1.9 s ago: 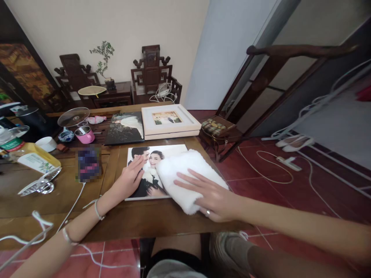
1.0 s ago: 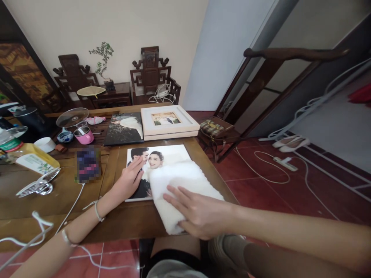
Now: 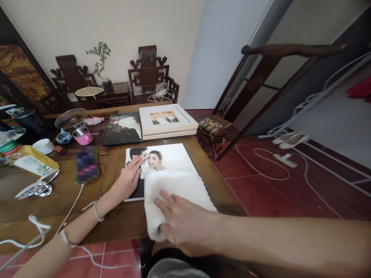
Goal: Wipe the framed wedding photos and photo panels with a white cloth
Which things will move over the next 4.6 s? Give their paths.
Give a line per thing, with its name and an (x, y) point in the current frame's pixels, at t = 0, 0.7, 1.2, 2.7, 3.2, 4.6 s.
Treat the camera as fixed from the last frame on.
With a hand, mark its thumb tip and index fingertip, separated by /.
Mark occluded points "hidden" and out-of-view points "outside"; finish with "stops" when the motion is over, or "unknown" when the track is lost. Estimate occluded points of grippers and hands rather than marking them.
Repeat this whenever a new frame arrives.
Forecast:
folded white cloth: (177, 199) (168, 152) (170, 181) (164, 151) (160, 189) (183, 147)
left hand: (140, 170)/(146, 159) (140, 170)/(146, 159) (139, 169)/(146, 158) (140, 167)/(144, 157) (132, 160)/(136, 152) (141, 170)/(145, 159)
right hand: (170, 237)/(166, 228) (166, 169)/(157, 165) (167, 207)/(159, 203) (160, 165)/(152, 162) (164, 219)/(156, 216) (190, 158)/(182, 160)

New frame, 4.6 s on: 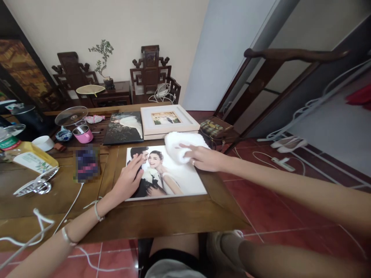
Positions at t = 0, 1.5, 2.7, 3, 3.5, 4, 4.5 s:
folded white cloth: (185, 148) (185, 185) (170, 186) (166, 157) (169, 166) (168, 168) (162, 152)
right hand: (193, 159)/(184, 161) (185, 214)/(186, 209) (168, 215)/(162, 210) (166, 174)/(157, 171) (166, 189)/(161, 185) (166, 188)/(158, 188) (165, 166)/(153, 167)

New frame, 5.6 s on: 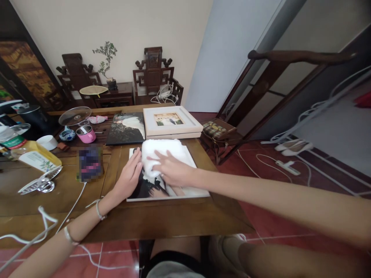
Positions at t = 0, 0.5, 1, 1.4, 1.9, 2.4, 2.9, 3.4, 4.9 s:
folded white cloth: (165, 158) (167, 188) (168, 153) (143, 151) (183, 148) (194, 178) (184, 162) (185, 156) (199, 184)
left hand: (141, 163)/(144, 152) (142, 164)/(145, 157) (145, 172)/(148, 161) (146, 171)/(150, 163) (145, 172)/(149, 160) stops
right hand: (164, 174)/(152, 173) (184, 209)/(172, 218) (170, 165)/(162, 169) (141, 157)/(135, 161) (189, 158)/(178, 159) (203, 204)/(193, 206) (193, 181)/(185, 182) (192, 170)/(184, 171) (208, 209)/(214, 216)

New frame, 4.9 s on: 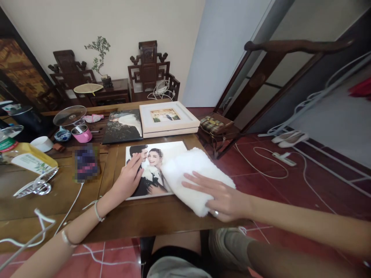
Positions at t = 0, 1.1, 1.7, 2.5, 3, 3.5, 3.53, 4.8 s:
folded white cloth: (196, 180) (177, 163) (172, 162) (178, 190) (169, 157) (164, 154) (165, 155) (160, 192)
left hand: (142, 170)/(145, 157) (142, 170)/(145, 157) (142, 170)/(145, 157) (142, 169)/(145, 157) (142, 170)/(146, 157) (142, 170)/(146, 158) (142, 170)/(145, 158) (129, 157)/(136, 149)
right hand: (206, 205)/(212, 212) (180, 182)/(168, 183) (177, 180)/(165, 181) (181, 217)/(168, 216) (171, 173)/(162, 174) (164, 168)/(154, 169) (165, 171)/(156, 172) (173, 215)/(163, 221)

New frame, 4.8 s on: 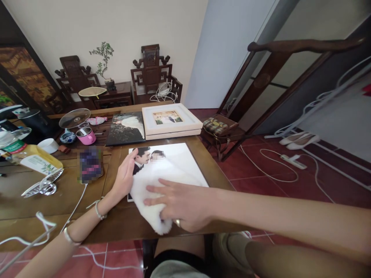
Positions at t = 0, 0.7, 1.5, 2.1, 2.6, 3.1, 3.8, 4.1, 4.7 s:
folded white cloth: (162, 193) (166, 153) (183, 146) (193, 186) (179, 148) (193, 172) (173, 151) (174, 155) (172, 176)
left hand: (132, 158)/(139, 150) (145, 170)/(151, 161) (144, 170)/(152, 163) (146, 170)/(149, 158) (145, 170)/(149, 159) stops
right hand: (175, 217)/(165, 223) (162, 152)/(159, 156) (185, 150)/(185, 154) (201, 214)/(194, 214) (186, 161)/(179, 163) (199, 195)/(195, 196) (176, 165)/(169, 165) (168, 172)/(161, 169) (168, 200)/(159, 195)

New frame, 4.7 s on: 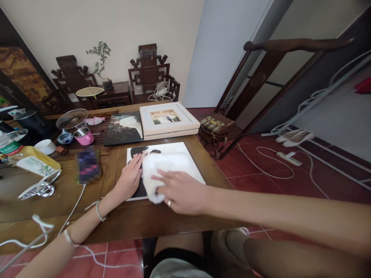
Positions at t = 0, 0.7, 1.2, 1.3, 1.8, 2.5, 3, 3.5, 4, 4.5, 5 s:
folded white cloth: (169, 175) (168, 166) (174, 178) (172, 164) (159, 170) (175, 160) (146, 149) (170, 146) (186, 169) (179, 161) (180, 152)
left hand: (141, 169)/(145, 156) (141, 169)/(145, 156) (141, 169)/(145, 157) (141, 169)/(145, 157) (134, 159)/(137, 149) (142, 166)/(146, 159) (143, 169)/(148, 160) stops
right hand: (166, 198)/(157, 194) (161, 187)/(155, 183) (168, 199)/(161, 199) (168, 181)/(160, 181) (152, 195)/(147, 191) (182, 171)/(177, 178) (142, 152)/(139, 157) (172, 152)/(168, 157) (192, 191)/(187, 192) (184, 180)/(178, 181) (183, 169)/(176, 167)

